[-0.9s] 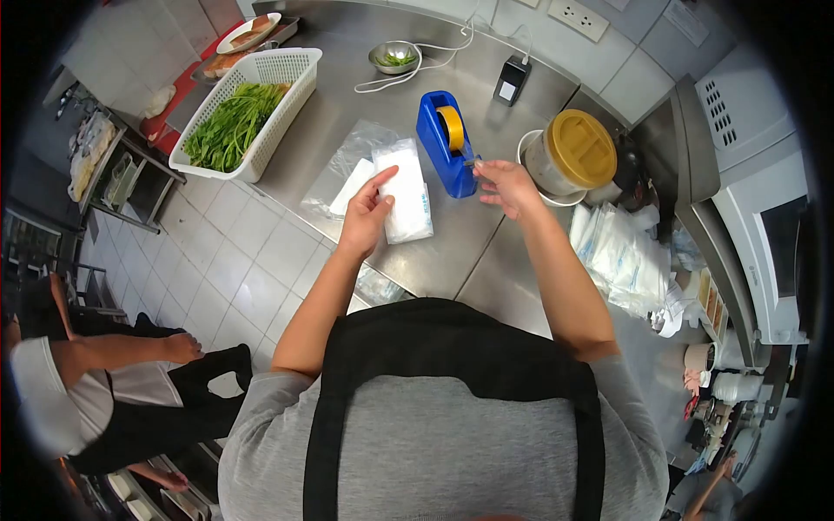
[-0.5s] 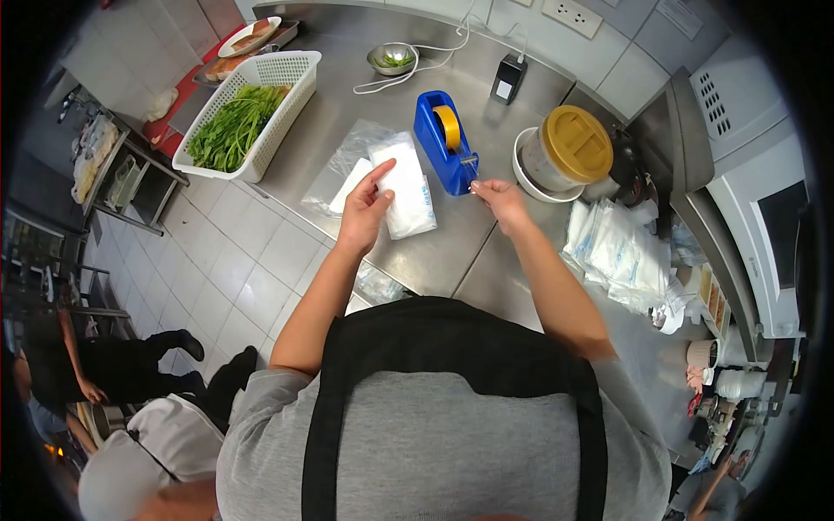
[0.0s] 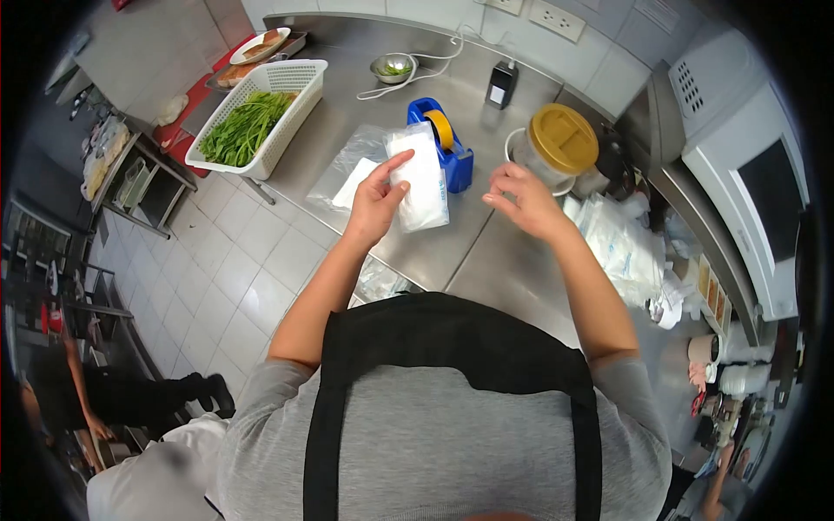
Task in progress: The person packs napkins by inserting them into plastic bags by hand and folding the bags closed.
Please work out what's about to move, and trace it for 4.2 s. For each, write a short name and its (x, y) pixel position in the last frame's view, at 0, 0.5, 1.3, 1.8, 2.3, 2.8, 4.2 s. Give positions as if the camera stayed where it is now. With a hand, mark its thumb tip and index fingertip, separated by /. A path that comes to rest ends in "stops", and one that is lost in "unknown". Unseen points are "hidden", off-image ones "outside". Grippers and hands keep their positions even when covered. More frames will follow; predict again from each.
folded plastic packet of white napkins: (418, 178) (504, 208) (545, 236) (594, 241) (613, 241) stops
clear plastic bag with white napkins: (351, 173) (351, 173) (351, 173) (351, 173) (351, 173) (361, 171) (479, 249)
left hand: (409, 187)/(412, 153) (503, 233)/(521, 201) (551, 255)/(569, 228) (547, 271)/(556, 220) (450, 216)/(431, 170) (330, 191)/(315, 178) (437, 219)/(437, 216)
right hand: (489, 200)/(497, 197) (525, 237)/(547, 231) (564, 270)/(564, 260) (606, 258)/(629, 235) (632, 236)/(649, 225) (637, 236)/(657, 225) (540, 252)/(533, 249)

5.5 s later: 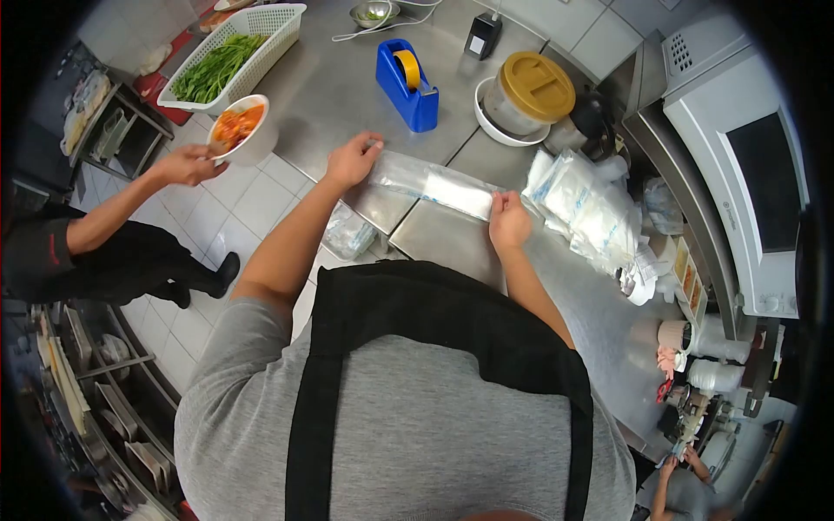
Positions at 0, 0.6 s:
clear plastic bag with white napkins: (440, 188) (456, 196)
left hand: (380, 147)/(376, 144) (414, 179)/(414, 172)

